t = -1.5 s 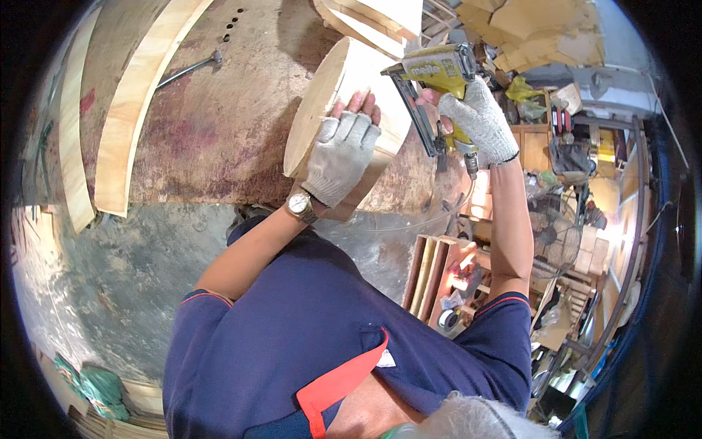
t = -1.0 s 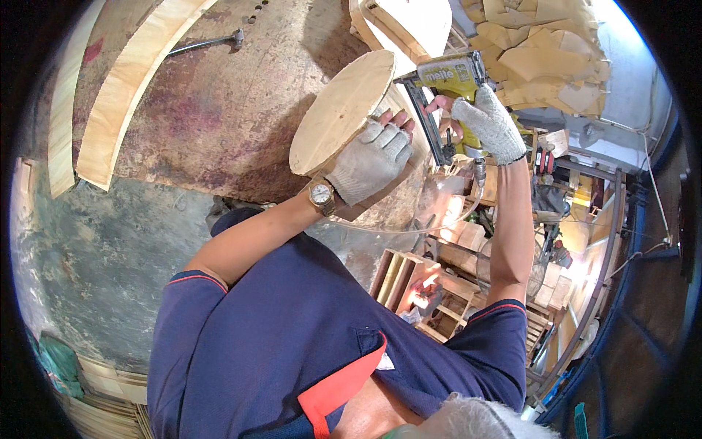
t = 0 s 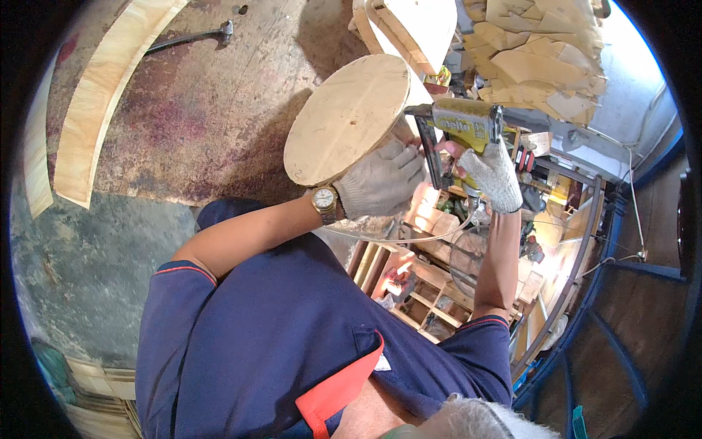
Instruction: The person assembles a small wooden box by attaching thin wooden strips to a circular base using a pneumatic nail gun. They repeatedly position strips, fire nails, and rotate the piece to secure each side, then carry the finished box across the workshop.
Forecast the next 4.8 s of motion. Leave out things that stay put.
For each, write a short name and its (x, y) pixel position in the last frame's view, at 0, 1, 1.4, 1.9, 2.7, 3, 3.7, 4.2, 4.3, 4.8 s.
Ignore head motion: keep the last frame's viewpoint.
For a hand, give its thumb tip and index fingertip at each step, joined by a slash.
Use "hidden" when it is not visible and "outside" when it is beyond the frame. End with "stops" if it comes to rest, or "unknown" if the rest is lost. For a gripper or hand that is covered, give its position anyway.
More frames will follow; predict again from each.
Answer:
yellow pneumatic nail gun: (463, 126) (479, 156) (462, 153) (440, 111) (458, 160) (448, 166) (450, 164) (454, 164) (461, 164) (467, 96)
round wooden box: (356, 123) (359, 119) (350, 108) (343, 119) (352, 113) (353, 112) (353, 103) (369, 105) (373, 103) (364, 101)
thin air hose: (422, 239) (424, 266) hidden hidden (413, 267) (408, 268) (412, 263) (420, 247) (421, 244) (429, 226)
left hand: (402, 194)/(413, 168) (392, 174)/(392, 170) (396, 162)/(396, 160) (391, 162)/(389, 160) (409, 149)/(405, 146) (410, 146)/(407, 139) (403, 141)/(437, 122) (410, 147)/(424, 132) (410, 156)/(416, 144) (418, 166)/(423, 153)
right hand: (454, 150)/(454, 117) (472, 171)/(468, 154) (456, 169)/(460, 151) (436, 135)/(440, 119) (447, 177)/(456, 156) (437, 184)/(445, 168) (440, 181)/(448, 166) (440, 182)/(448, 165) (450, 176)/(455, 158) (460, 111)/(456, 89)

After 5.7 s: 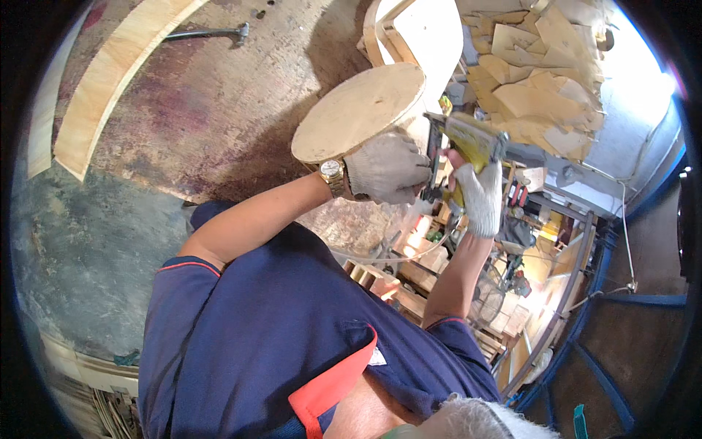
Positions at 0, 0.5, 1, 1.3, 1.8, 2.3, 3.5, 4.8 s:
yellow pneumatic nail gun: (468, 145) (423, 218) (383, 226) (329, 241) (106, 323) hidden (282, 302) (192, 205)
round wooden box: (367, 121) (351, 141) stops
left hand: (414, 190)/(408, 177) (372, 232)/(372, 208) (309, 272)/(297, 255) (217, 321)/(200, 308) (131, 333)/(120, 317) (41, 249)/(48, 241) (58, 157)/(71, 155) (43, 135)/(49, 136)
right hand: (458, 163)/(460, 138) (406, 214)/(404, 206) (366, 225)/(364, 215) (314, 239)/(328, 219) (111, 338)/(102, 308) unknown

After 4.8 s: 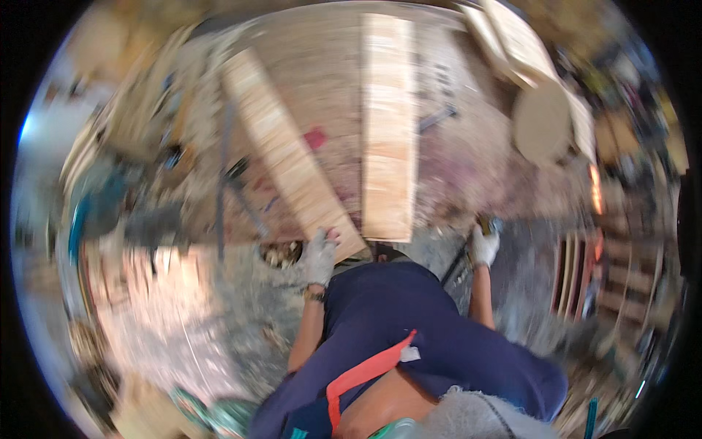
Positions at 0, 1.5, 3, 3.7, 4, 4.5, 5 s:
yellow pneumatic nail gun: (484, 226) (397, 196) (396, 194) (466, 258) (467, 260) (522, 212) (565, 195)
strip of nails: hidden hidden (317, 137) (353, 177) (369, 153) stops
strip of nails: hidden hidden hidden hidden hidden (327, 160) (536, 176)
left hand: (332, 232)/(334, 232) (190, 97)/(184, 103) (309, 150)/(309, 152) (330, 191)/(333, 195) (322, 166)/(323, 167) (336, 170)/(329, 171) (529, 181)/(527, 175)
right hand: (475, 224)/(480, 224) (387, 209)/(399, 206) (390, 206)/(398, 201) (455, 266)/(458, 255) (459, 269)/(463, 260) (510, 213)/(508, 210) (566, 198)/(553, 187)

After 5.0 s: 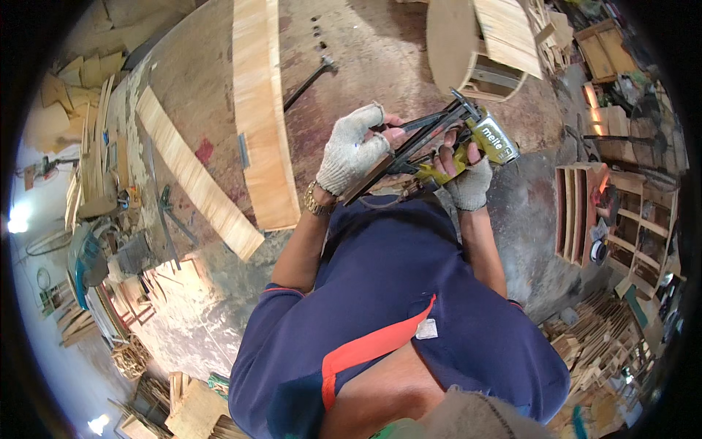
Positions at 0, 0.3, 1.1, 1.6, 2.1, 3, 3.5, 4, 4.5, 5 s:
yellow pneumatic nail gun: (477, 140) (524, 147) (492, 119) (467, 126) (535, 157) (546, 192) (570, 164) (542, 110) (534, 109) (541, 31)
round wooden box: (480, 44) (480, 44) (480, 44) (480, 44) (480, 44) (464, 36) (464, 45) (476, 80) (476, 75) (475, 86)
thin air hose: hidden hidden hidden hidden (496, 187) hidden hidden hidden hidden (548, 177)
left hand: (398, 134)/(398, 125) (467, 149)/(464, 134) (514, 134)/(487, 99) (470, 141)/(451, 121) (515, 120)/(499, 104) (457, 55)/(456, 64) (451, 66)/(419, 89) (467, 112)/(431, 125) (477, 90)/(438, 121) (477, 108)/(425, 120)
right hand: (477, 145)/(454, 130) (526, 151)/(506, 135) (486, 133)/(452, 127) (466, 215)/(458, 188) (527, 165)/(515, 160) (531, 199)/(536, 199) (557, 173)/(567, 162) (534, 129)/(538, 111) (523, 122)/(523, 102) (539, 50)/(529, 36)

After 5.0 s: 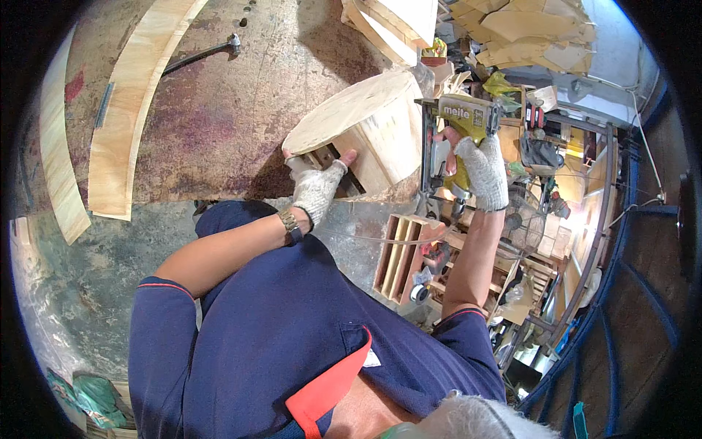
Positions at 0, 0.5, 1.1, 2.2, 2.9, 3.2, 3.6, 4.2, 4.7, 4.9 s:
yellow pneumatic nail gun: (463, 121) (459, 109) (457, 120) (442, 152) (444, 171) (444, 185) (444, 166) (446, 158) (450, 160) (449, 163)
round wooden box: (360, 132) (358, 134) (354, 131) (349, 142) (349, 139) (346, 140) (351, 141) (372, 138) (377, 135) (367, 131)
thin air hose: (400, 241) (419, 228) (413, 239) (398, 247) (394, 241) (397, 240) (392, 237) (430, 261) (427, 267) (435, 268)
left hand: (353, 155)/(293, 144) (348, 168)/(297, 147) (376, 174)/(343, 109) (348, 169)/(345, 135) (351, 170)/(340, 131) (351, 177)/(336, 144) (352, 174)/(336, 138) (363, 134)/(343, 112) (401, 125)/(412, 106) (407, 121)/(416, 102)
right hand: (449, 135)/(448, 118) (451, 121)/(445, 104) (443, 132)/(438, 119) (418, 166)/(427, 146) (420, 201)/(434, 170) (420, 204)/(435, 175) (421, 190)/(433, 158) (436, 177)/(438, 156) (440, 179)/(439, 163) (438, 183)/(437, 168)

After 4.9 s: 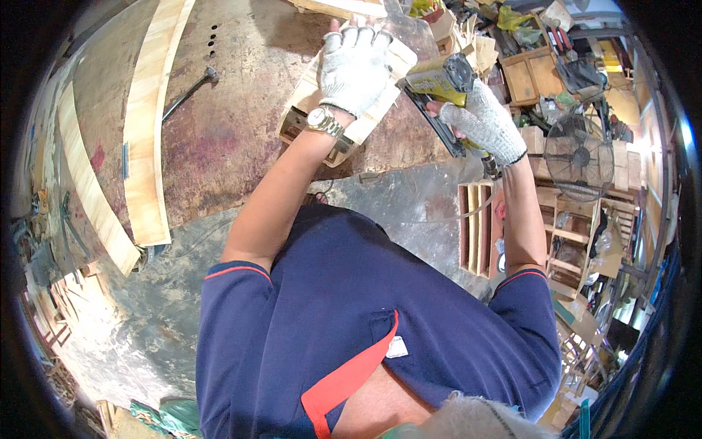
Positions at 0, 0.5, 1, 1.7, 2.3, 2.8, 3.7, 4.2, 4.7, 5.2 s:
yellow pneumatic nail gun: (439, 80) (440, 95) (429, 111) (429, 88) (387, 25) (382, 47) (376, 54) (368, 62) (380, 61) (463, 109)
thin air hose: (474, 213) (470, 225) (461, 236) (444, 236) (429, 185) (416, 188) (411, 190) (406, 195) (402, 197) (414, 240)
left hand: (382, 62)/(381, 40) (385, 56)/(386, 40) (384, 54)/(385, 32) (338, 90)/(299, 77) (346, 90)/(315, 81) (357, 86)/(320, 74) (369, 92)/(341, 100) (374, 91)/(352, 92) (376, 89)/(358, 91) (365, 86)/(348, 96)
right hand: (436, 107)/(430, 93) (434, 120)/(434, 106) (427, 136)/(432, 117) (424, 113)/(423, 95) (384, 48)/(381, 37) (381, 72)/(373, 46) (366, 81)/(369, 61) (361, 88)/(367, 65) (372, 86)/(382, 66) (439, 122)/(447, 107)

